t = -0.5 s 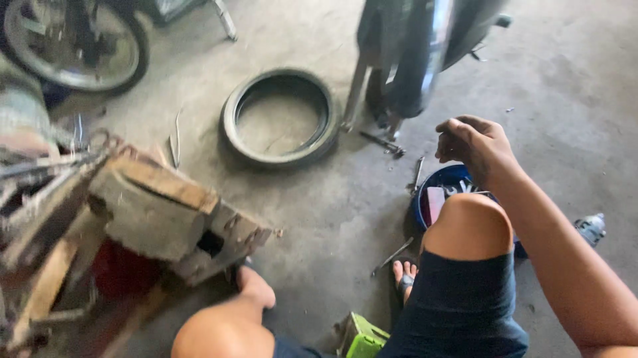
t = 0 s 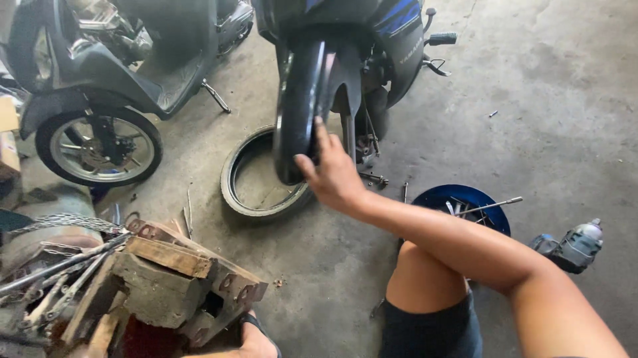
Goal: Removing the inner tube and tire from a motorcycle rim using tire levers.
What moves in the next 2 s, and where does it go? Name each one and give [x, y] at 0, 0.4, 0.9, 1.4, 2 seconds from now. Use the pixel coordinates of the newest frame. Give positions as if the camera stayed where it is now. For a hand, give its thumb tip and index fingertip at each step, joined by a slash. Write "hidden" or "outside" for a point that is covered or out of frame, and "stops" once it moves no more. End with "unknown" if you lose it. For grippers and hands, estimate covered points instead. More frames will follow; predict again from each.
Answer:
black motorcycle front fender with fork: [310, 104] [285, 82] stops
left hand: [90, 326]/[91, 313] [229, 140]/[215, 132] [240, 124]/[223, 117] [240, 117]/[228, 108] [235, 115]/[225, 108]
right hand: [299, 159]/[321, 115] [260, 177]/[258, 118] [394, 250]/[397, 247] [413, 224]/[417, 224] [347, 23]/[344, 28]

